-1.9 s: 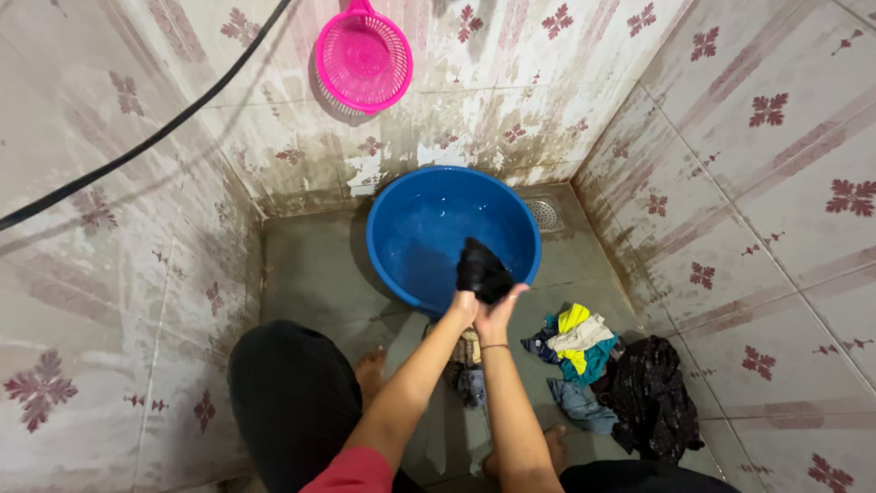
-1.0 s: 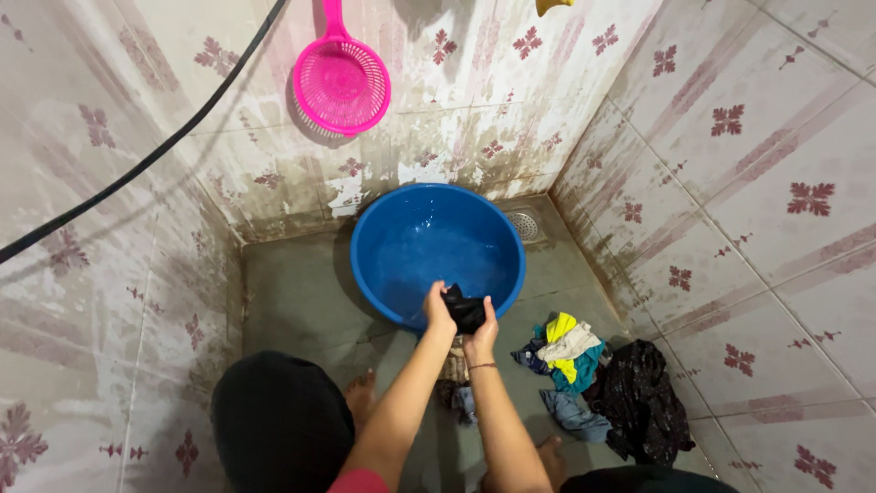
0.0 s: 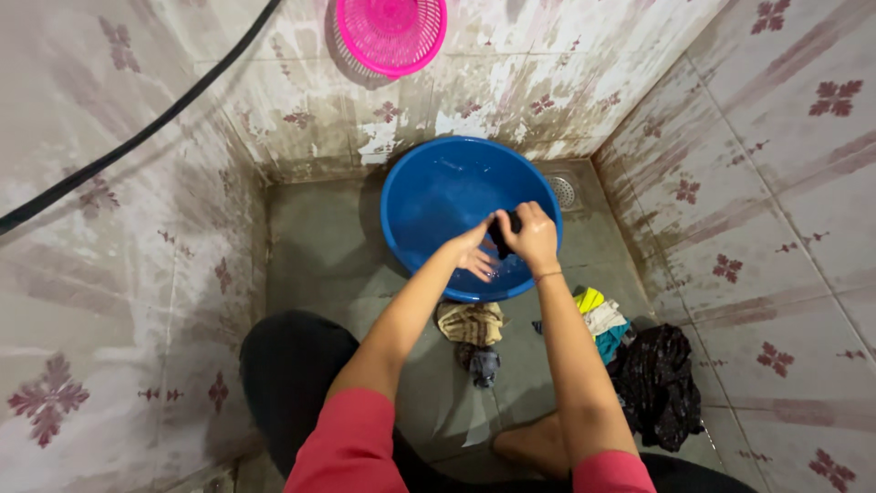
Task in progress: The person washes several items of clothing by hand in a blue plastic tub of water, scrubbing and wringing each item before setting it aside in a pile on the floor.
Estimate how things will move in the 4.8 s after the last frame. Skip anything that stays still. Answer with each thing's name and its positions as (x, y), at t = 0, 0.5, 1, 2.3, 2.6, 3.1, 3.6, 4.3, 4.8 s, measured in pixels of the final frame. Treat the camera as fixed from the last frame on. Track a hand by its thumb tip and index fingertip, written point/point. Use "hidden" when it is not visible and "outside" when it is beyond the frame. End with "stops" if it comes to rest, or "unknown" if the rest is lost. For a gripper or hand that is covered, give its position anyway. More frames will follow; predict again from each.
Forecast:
black cloth: (502, 236) (539, 245) (493, 232) (454, 351) stops
white cloth: (602, 318) (602, 318) (602, 318) (602, 318) (599, 320) (472, 205) (438, 230) (476, 204) (492, 216)
left hand: (491, 212)/(496, 238) (544, 228)/(547, 227) (516, 281)/(523, 273) (462, 274)/(450, 267) (457, 274)/(446, 270) (452, 274)/(442, 249) (437, 255)/(437, 242) (431, 184)/(430, 173) (478, 236)/(482, 215)
right hand: (503, 213)/(517, 219) (529, 210)/(520, 198) (468, 219)/(457, 230) (546, 325)/(558, 321) (573, 314)/(572, 319) (505, 257)/(512, 240) (451, 266)/(445, 229) (525, 213)/(531, 219) (475, 242)/(477, 231)

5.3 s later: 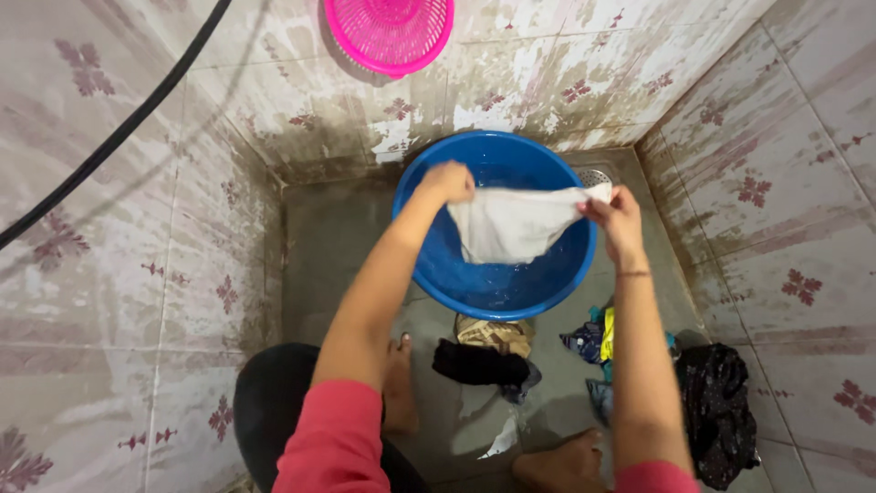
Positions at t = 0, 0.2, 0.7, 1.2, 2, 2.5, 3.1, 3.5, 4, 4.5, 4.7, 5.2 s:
white cloth: (513, 222) (525, 172) (499, 221) (490, 224) (526, 204) (494, 226) (542, 230) (511, 255) (508, 264) (519, 253) (541, 274) (556, 259)
left hand: (467, 198)/(467, 193) (487, 116)/(480, 113) (461, 246)/(464, 236) (462, 268)/(460, 267) (551, 182)/(552, 176) (483, 273)/(485, 256) (516, 249)/(513, 236) (499, 267)/(494, 256) (529, 295)/(522, 252) (513, 232)/(522, 231) (527, 248)/(521, 236) (517, 247)/(530, 260)
right hand: (594, 200)/(601, 197) (633, 144)/(643, 136) (519, 257)/(527, 245) (499, 288)/(497, 276) (540, 188)/(544, 173) (502, 285)/(498, 281) (598, 201)/(593, 204) (489, 273)/(489, 255) (497, 267)/(506, 261) (545, 258)/(527, 249) (573, 264)/(545, 250) (563, 255)/(562, 244)

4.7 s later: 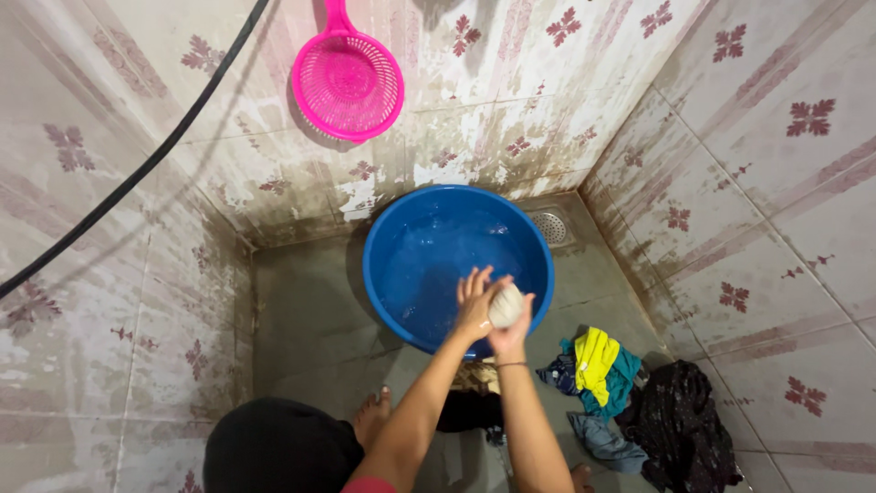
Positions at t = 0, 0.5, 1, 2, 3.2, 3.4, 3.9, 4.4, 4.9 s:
white cloth: (505, 305) (515, 290) (487, 300) (506, 296) (482, 338) (483, 363) (495, 380) (473, 389) (478, 385)
left hand: (489, 282)/(483, 273) (481, 283)/(495, 295) (469, 264)/(476, 287) (501, 291)/(510, 275) (483, 328)/(487, 315) (484, 348)/(481, 346) (462, 389)/(463, 392) (470, 365)/(473, 363) (468, 395)/(459, 364)
right hand: (532, 293)/(505, 283) (519, 284)/(518, 275) (496, 278)/(494, 278) (512, 291)/(510, 279) (492, 317)/(495, 313) (497, 354)/(495, 343) (513, 371)/(518, 363) (496, 371)/(498, 364) (575, 369)/(598, 360)

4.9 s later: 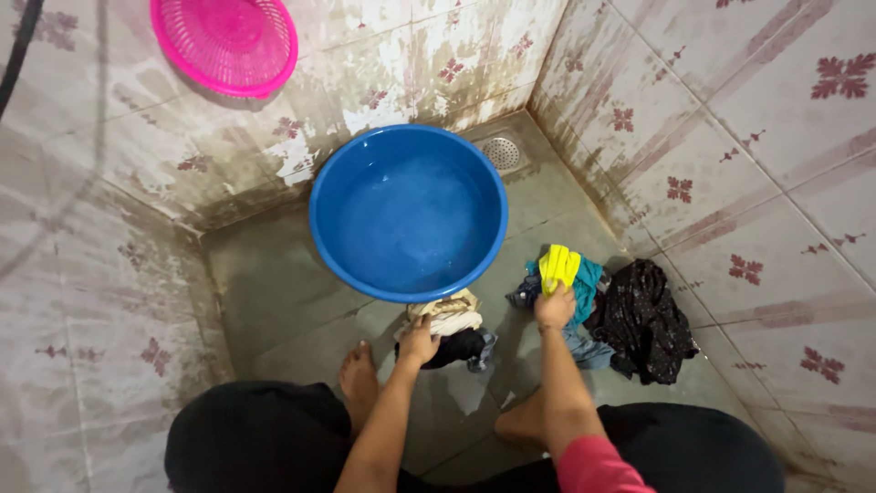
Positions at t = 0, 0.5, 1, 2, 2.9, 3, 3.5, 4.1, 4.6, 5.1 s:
yellow cloth: (558, 268) (549, 250) (426, 210) (409, 246) (419, 209) (419, 209) (420, 247) (422, 236) (420, 192) (416, 224)
left hand: (441, 334)/(428, 307) (462, 315)/(455, 308) (423, 263)/(418, 254) (382, 229)/(377, 228) (378, 237)/(373, 218) (388, 246)/(379, 218) (389, 234)/(390, 229) (380, 168)/(377, 162) (350, 170)/(352, 177) (408, 273)/(394, 263)
right hand: (539, 288)/(559, 275) (562, 231)/(564, 230) (456, 191)/(461, 165) (439, 223)/(435, 215) (444, 234)/(448, 222) (426, 258)/(426, 229) (420, 240)/(429, 238) (462, 187)/(465, 187) (485, 171)/(489, 171) (429, 275)/(428, 266)

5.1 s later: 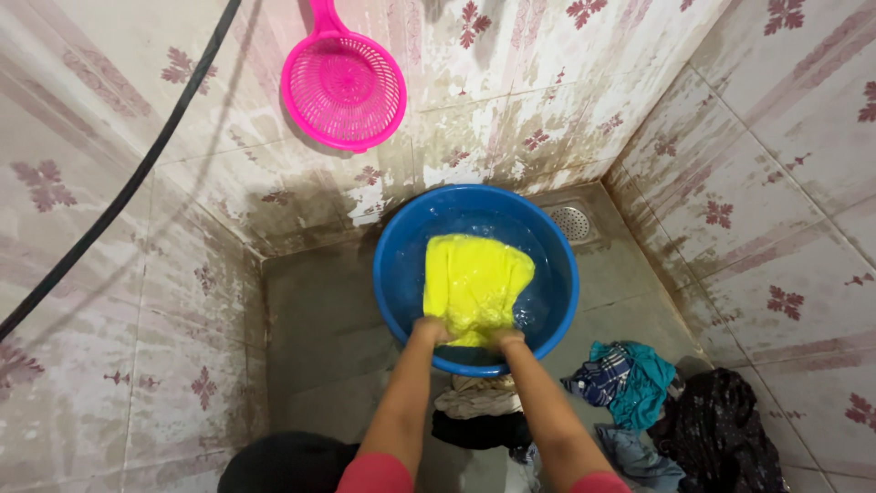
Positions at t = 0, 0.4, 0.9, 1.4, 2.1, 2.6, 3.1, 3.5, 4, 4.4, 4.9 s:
yellow cloth: (474, 286) (480, 314) (479, 303) (472, 306) (479, 281) (473, 288) (494, 296) (518, 318) (512, 336) (519, 323) (525, 321)
left hand: (462, 340)/(448, 325) (504, 272)/(489, 259) (486, 326)/(459, 289) (477, 356)/(469, 310) (481, 354)/(470, 322) (498, 347)/(484, 295) (471, 278)/(474, 269) (502, 301)/(507, 293) (479, 300)/(515, 312) (500, 275)/(510, 284) (541, 296)/(537, 308)
right hand: (484, 347)/(483, 335) (492, 290)/(489, 277) (490, 284)/(499, 278) (486, 317)/(485, 309) (501, 266)/(498, 266) (484, 322)/(484, 318) (540, 303)/(531, 299) (554, 318)/(524, 301) (492, 342)/(505, 332) (529, 311)/(528, 320) (543, 283)/(532, 289)

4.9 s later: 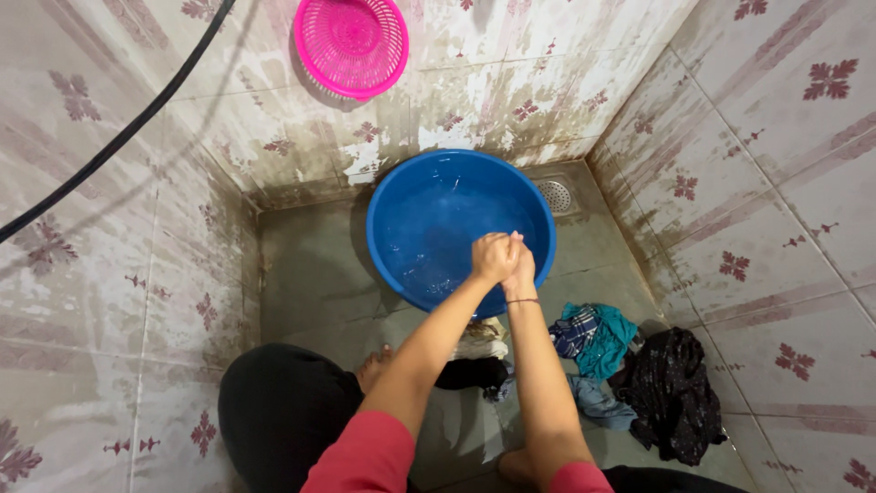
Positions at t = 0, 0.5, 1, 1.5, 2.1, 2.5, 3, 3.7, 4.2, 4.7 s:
yellow cloth: (500, 258) (506, 254) (519, 255) (489, 250) (502, 260) (503, 346) (475, 351) (463, 355) (454, 367) (454, 367)
teal garment: (605, 341) (605, 341) (605, 341) (605, 341) (605, 341) (605, 341) (605, 341) (607, 324) (629, 315) (549, 179)
left hand: (515, 234)/(511, 247) (483, 252)/(484, 259) (524, 254)/(527, 249) (515, 272)/(515, 268) (522, 297)/(527, 292) (495, 316)/(495, 308) (471, 343)/(451, 323) (494, 382)/(490, 340) (483, 338)/(485, 332) (469, 316)/(475, 309)
right hand: (519, 228)/(509, 233) (495, 240)/(499, 247) (546, 230)/(530, 248) (483, 228)/(486, 229) (496, 232)/(497, 234) (514, 324)/(510, 319) (531, 326)/(530, 330) (601, 333)/(615, 330) (675, 288)/(680, 280) (583, 140)/(602, 122)

